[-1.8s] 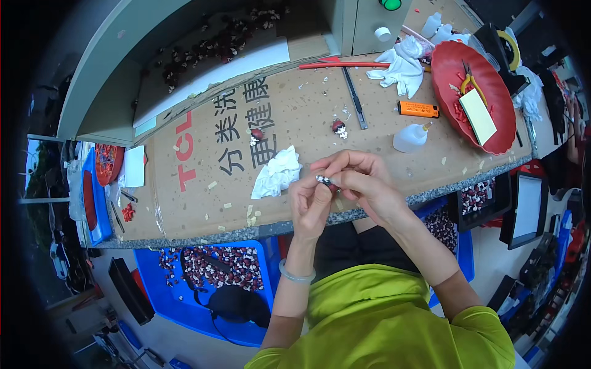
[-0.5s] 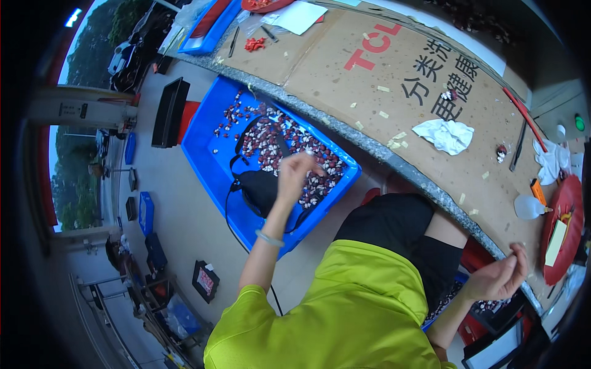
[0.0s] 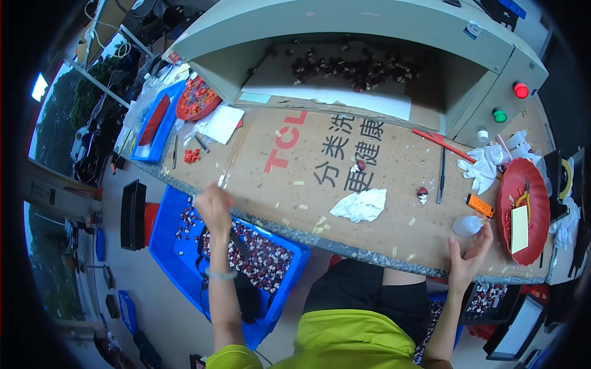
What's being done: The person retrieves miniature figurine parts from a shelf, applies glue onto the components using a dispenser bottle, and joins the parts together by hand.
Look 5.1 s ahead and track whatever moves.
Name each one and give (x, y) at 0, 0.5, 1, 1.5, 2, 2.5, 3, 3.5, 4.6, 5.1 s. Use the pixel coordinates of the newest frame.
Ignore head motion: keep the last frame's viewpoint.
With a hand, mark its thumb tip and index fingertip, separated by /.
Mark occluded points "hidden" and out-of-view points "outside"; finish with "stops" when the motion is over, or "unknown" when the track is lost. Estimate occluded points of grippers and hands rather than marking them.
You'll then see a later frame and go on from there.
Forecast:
translucent glue bottle with yellow nozzle: (467, 226) (468, 217) (469, 222) (456, 241) (461, 244) (457, 248) stops
left hand: (210, 180)/(228, 202) (343, 42)/(345, 32) (345, 41)/(347, 35) (420, 230)/(425, 211) (421, 224)/(425, 209) (418, 228)/(423, 212) stops
right hand: (457, 238)/(483, 219) (461, 224)/(470, 211) (459, 228)/(469, 216) (443, 252)/(459, 232) (446, 252)/(466, 239) (441, 254)/(460, 240) stops

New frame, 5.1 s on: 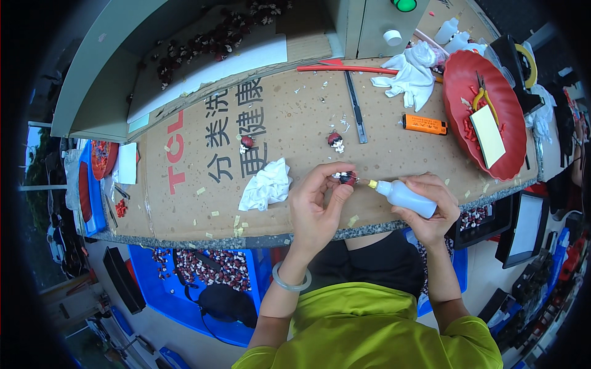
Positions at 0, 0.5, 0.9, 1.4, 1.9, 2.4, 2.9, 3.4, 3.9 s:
translucent glue bottle with yellow nozzle: (407, 198) (420, 159) stops
miniature maroon and white figurine: (345, 177) (347, 183) (350, 199) (353, 191) (338, 199) stops
left hand: (351, 185)/(348, 167) (353, 191)/(347, 172) (355, 207)/(347, 187) (367, 199)/(348, 164) (353, 201)/(343, 177) (354, 201)/(344, 179) (348, 199)/(343, 177) stops
right hand: (390, 211)/(409, 183) (413, 168)/(425, 140) (368, 206)/(374, 188) (358, 194)/(350, 181) (349, 194)/(340, 187) stops

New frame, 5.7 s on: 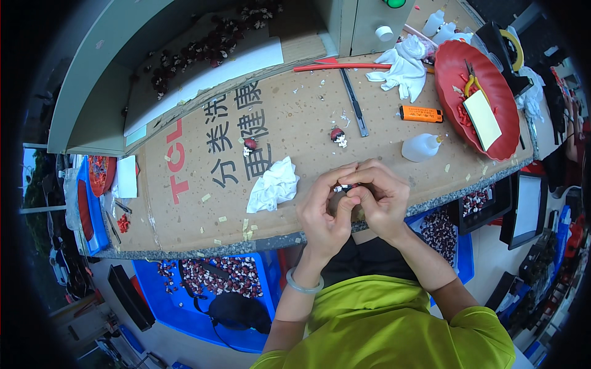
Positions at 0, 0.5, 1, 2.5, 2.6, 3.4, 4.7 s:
translucent glue bottle with yellow nozzle: (420, 148) (420, 148) (420, 148) (420, 148) (420, 148) (420, 148) (401, 191)
miniature maroon and white figurine: (344, 188) (344, 188) (345, 184) (345, 182) (345, 182) (317, 179) (343, 169)
left hand: (356, 190)/(348, 171) (357, 190)/(348, 171) (357, 188)/(345, 166) (353, 185)/(348, 170) (352, 185)/(348, 170) (301, 188)/(308, 164) (342, 171)/(346, 152)
right hand: (357, 188)/(345, 180) (356, 189)/(346, 180) (354, 185)/(346, 175) (356, 177)/(354, 171) (358, 175)/(355, 169) (417, 165)/(454, 138) (387, 197)/(404, 174)

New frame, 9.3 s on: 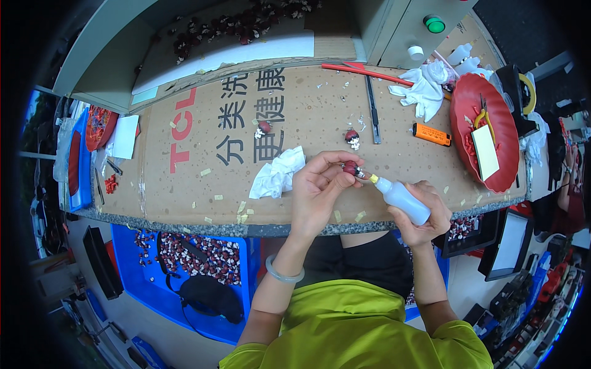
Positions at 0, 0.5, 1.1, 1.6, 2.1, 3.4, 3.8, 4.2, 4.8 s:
translucent glue bottle with yellow nozzle: (404, 200) (413, 197) (425, 162) stops
miniature maroon and white figurine: (353, 169) (352, 170) (359, 180) (361, 190) (358, 185) (350, 187) stops
left hand: (355, 174)/(354, 155) (354, 175)/(354, 156) (360, 191)/(356, 162) (362, 198)/(349, 159) (357, 188)/(358, 165) (350, 186)/(351, 170) stops
right hand: (390, 204)/(410, 184) (398, 202)/(419, 180) (435, 182)/(464, 171) (358, 201)/(356, 175) (357, 187)/(355, 175) (352, 189)/(350, 182) (351, 185)/(348, 176) stops

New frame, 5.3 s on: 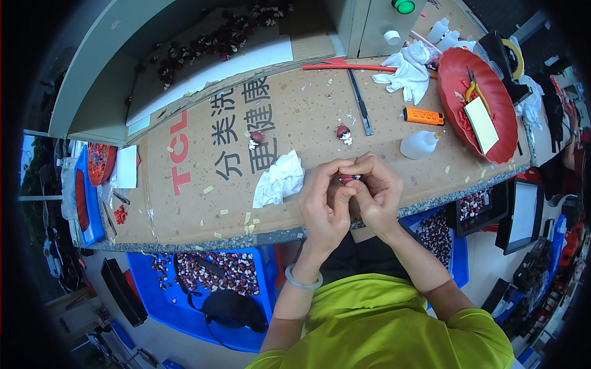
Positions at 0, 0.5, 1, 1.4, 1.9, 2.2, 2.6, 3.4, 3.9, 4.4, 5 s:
miniature maroon and white figurine: (349, 179) (353, 187) (346, 187) (346, 188) (344, 184) (340, 181) (333, 178) (333, 178) (331, 178) (345, 239) (266, 257)
left hand: (352, 181)/(345, 164) (353, 195)/(351, 172) (343, 187)/(355, 184) (346, 187)/(356, 184) (344, 180)/(355, 181) (337, 174)/(351, 175) (323, 168)/(341, 167) (321, 168)/(342, 169) (321, 169)/(341, 170) (345, 245)/(350, 227) (260, 258)/(265, 251)
right hand: (350, 180)/(346, 173) (350, 194)/(353, 173) (364, 184)/(336, 171) (357, 185)/(335, 175) (352, 178)/(334, 170) (346, 170)/(329, 166) (340, 169)/(321, 165) (342, 170)/(322, 162) (340, 174)/(322, 165) (352, 237)/(331, 222) (448, 162)/(467, 140)

